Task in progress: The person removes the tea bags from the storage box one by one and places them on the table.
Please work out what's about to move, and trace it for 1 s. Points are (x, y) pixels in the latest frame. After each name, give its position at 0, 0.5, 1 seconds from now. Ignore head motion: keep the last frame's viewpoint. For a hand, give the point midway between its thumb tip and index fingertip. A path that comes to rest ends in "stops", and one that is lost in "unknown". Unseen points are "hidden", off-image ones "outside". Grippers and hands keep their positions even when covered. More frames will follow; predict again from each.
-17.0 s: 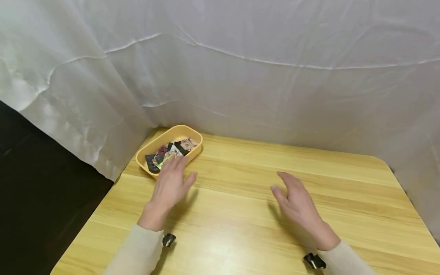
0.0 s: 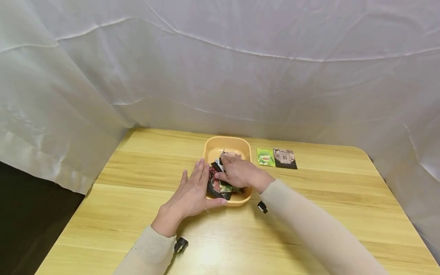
black and pinkish-brown tea bag: (228, 158) (228, 158) (226, 168)
right hand: (220, 165) (225, 181) (229, 169)

